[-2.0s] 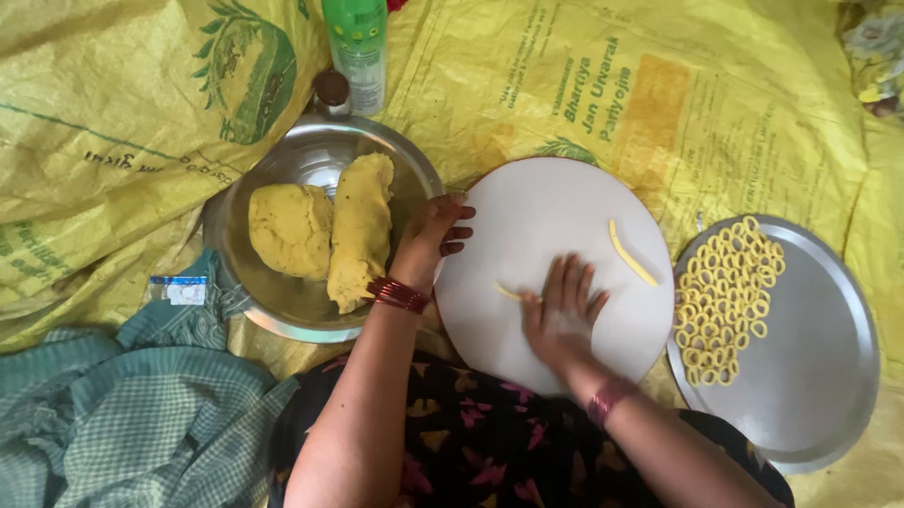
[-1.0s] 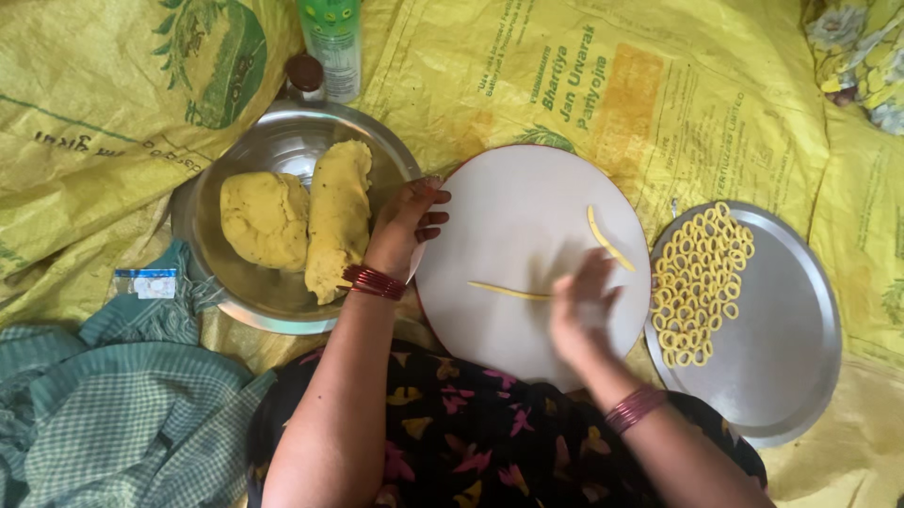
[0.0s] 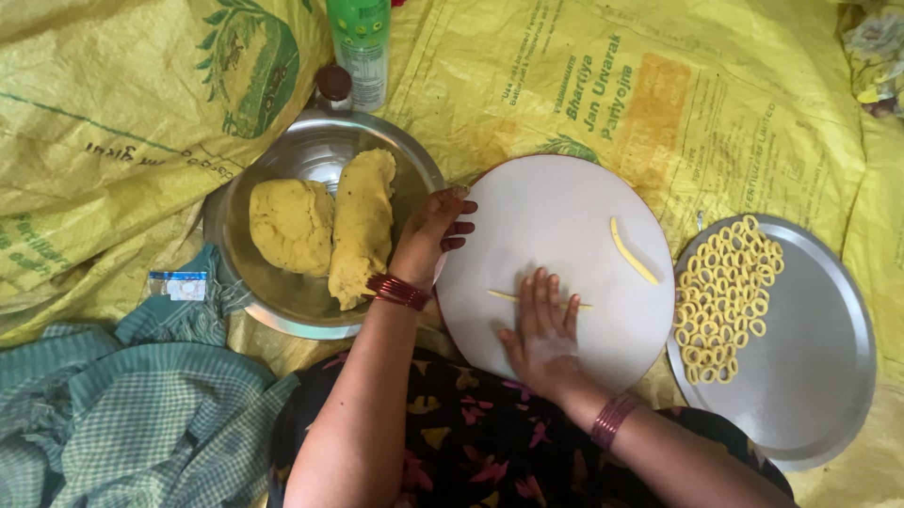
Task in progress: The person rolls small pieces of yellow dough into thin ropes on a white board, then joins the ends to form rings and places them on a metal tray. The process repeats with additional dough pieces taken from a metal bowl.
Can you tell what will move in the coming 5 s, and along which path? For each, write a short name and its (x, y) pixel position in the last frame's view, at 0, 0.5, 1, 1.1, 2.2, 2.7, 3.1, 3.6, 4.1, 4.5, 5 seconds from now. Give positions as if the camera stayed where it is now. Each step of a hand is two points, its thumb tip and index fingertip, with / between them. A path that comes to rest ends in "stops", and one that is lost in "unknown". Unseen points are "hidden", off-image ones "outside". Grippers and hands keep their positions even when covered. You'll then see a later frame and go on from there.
thin yellow dough rope: (540, 301) (542, 252) (529, 304) (529, 304) (529, 298) (531, 305) (540, 265) (518, 308) (522, 278) (518, 319) (547, 328)
left hand: (454, 202)/(466, 199) (452, 201)/(464, 199) (450, 200)/(461, 197) (449, 199)/(461, 197) (456, 200)/(468, 197) (456, 200)/(467, 196) (458, 202)/(468, 198) (451, 206)/(463, 201) (455, 206)/(465, 201) (455, 217)/(461, 208) (510, 305)/(509, 295)
right hand: (502, 327)/(530, 279) (502, 201)/(537, 168) (561, 270)/(596, 235) (598, 258)/(632, 235) (514, 295)/(532, 247) (497, 303)/(523, 258) (498, 202)/(535, 166) (536, 272)/(570, 233) (529, 233)/(560, 198) (508, 313)/(531, 265) (657, 295)/(632, 283)

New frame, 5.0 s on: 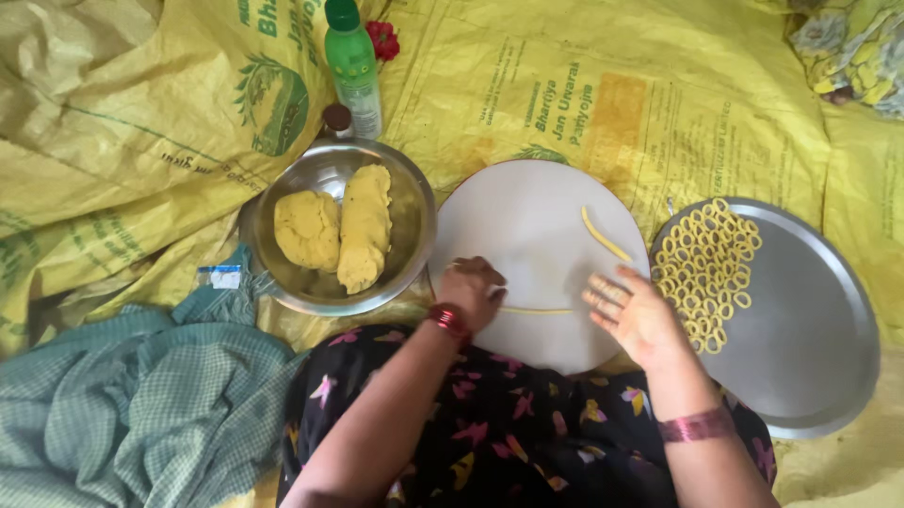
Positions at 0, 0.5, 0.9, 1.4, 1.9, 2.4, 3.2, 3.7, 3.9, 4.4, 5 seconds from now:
thin yellow dough rope: (534, 310) (538, 302) (525, 301) (508, 305) (510, 294) (519, 299) (510, 292) (490, 286) (485, 282) (499, 291) (493, 288)
left hand: (499, 292)/(499, 285) (516, 298)/(511, 296) (534, 302)/(522, 315) (502, 285)/(508, 285) (497, 273)/(503, 272) (506, 287)/(509, 285) (492, 272)/(500, 277) (503, 302)/(492, 268) stops
right hand: (628, 272)/(614, 270) (557, 306)/(548, 277) (535, 313)/(528, 295) (570, 305)/(553, 281) (530, 318)/(519, 309) (536, 294)/(531, 287) (532, 301)/(525, 295) (514, 311)/(512, 304) (518, 311)/(516, 306) (531, 304)/(524, 298) (513, 317)/(511, 316)

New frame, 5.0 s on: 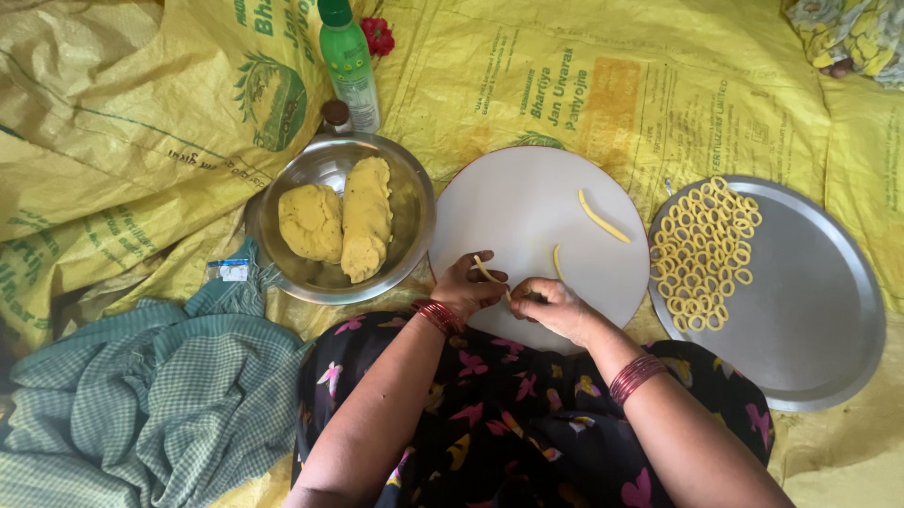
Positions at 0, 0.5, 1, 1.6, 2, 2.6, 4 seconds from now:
thin yellow dough rope: (493, 278) (495, 279) (510, 306) (513, 277) (518, 278) (518, 284) (519, 293)
left hand: (501, 286)/(490, 256) (500, 288)/(494, 255) (512, 319)/(495, 266) (500, 283)/(502, 273) (482, 277)/(453, 249) (456, 256)/(451, 245) (450, 243)/(454, 240)
right hand: (512, 305)/(510, 305) (527, 304)/(520, 299) (514, 292)/(512, 295) (532, 280)/(529, 280) (534, 283)/(535, 282) (560, 290)/(566, 290) (484, 288)/(514, 254)

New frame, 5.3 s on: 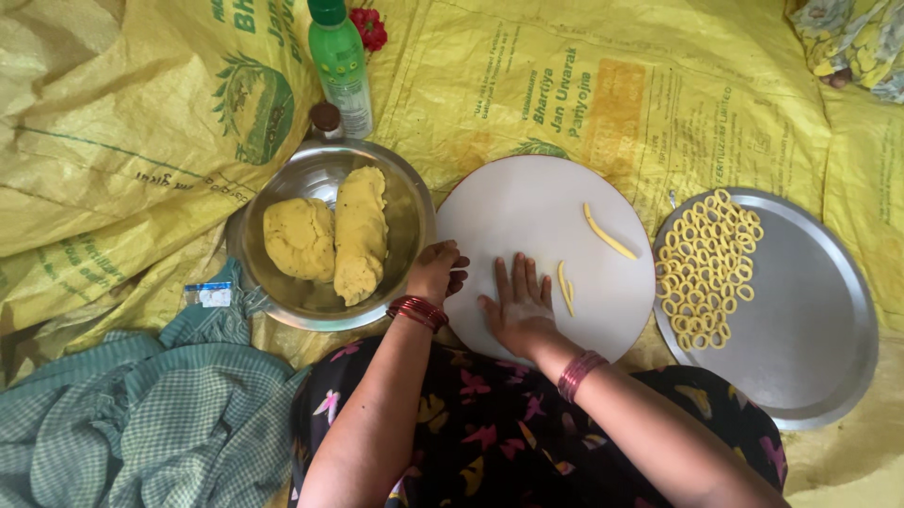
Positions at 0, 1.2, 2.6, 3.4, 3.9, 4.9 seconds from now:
left hand: (454, 245)/(456, 246) (452, 248)/(456, 247) (478, 291)/(481, 281) (512, 304)/(515, 294) (509, 294)/(513, 290) (504, 285)/(499, 266)
right hand: (481, 299)/(500, 259) (494, 369)/(509, 325) (556, 309)/(557, 286) (519, 332)/(512, 324) (536, 308)/(527, 301) (526, 310)/(528, 299)

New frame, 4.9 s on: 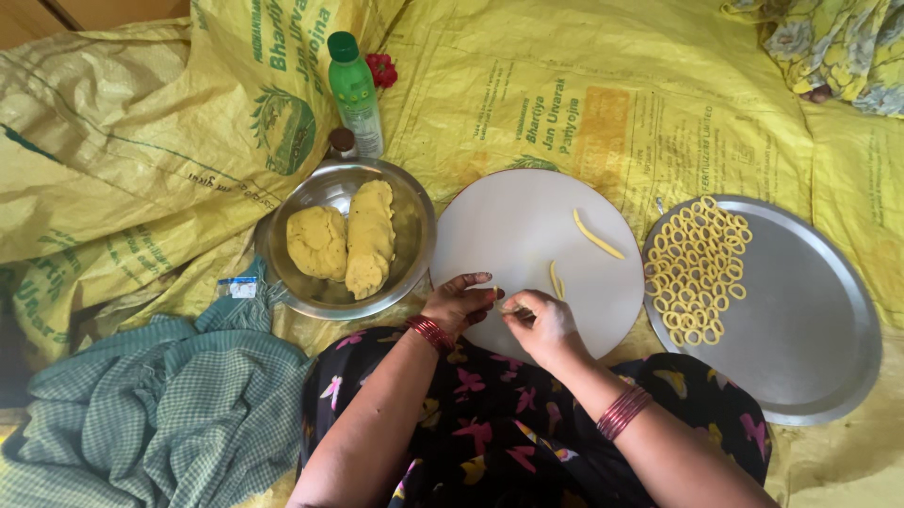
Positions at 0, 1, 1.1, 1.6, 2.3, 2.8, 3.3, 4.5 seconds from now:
left hand: (489, 294)/(487, 278) (493, 288)/(498, 281) (495, 287)/(500, 281) (487, 277)/(498, 280) (499, 308)/(496, 283) (493, 295)/(497, 284) (489, 286)/(499, 293) (495, 295)/(501, 298)
right hand: (506, 315)/(509, 306) (502, 313)/(520, 278) (501, 315)/(520, 281) (504, 313)/(515, 286) (527, 289)/(505, 298) (517, 306)/(507, 289) (515, 307)/(511, 292) (562, 298)/(566, 295)

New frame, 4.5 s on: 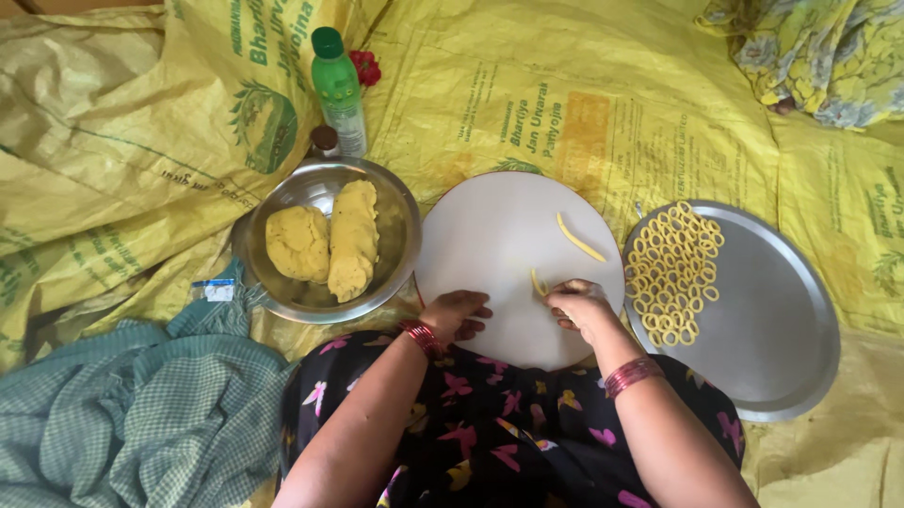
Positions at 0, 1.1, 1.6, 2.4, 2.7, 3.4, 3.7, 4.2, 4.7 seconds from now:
short yellow dough strand: (538, 285) (496, 303) (490, 303) (492, 293) (490, 291) (479, 284) (474, 287) (478, 299) (481, 287)
left hand: (481, 298)/(486, 300) (486, 300)/(489, 305) (487, 302)/(490, 306) (481, 287)/(487, 292) (484, 294)/(488, 297) (470, 282)/(477, 286) (472, 286)/(482, 285) (464, 272)/(488, 286) (475, 296)/(486, 291)
right hand: (546, 300)/(550, 296) (511, 302)/(506, 291) (502, 306)/(488, 276) (497, 311)/(504, 292) (497, 301)/(499, 295) (544, 310)/(550, 304) (589, 289)/(599, 289) (602, 276)/(602, 275) (591, 277)/(595, 276)

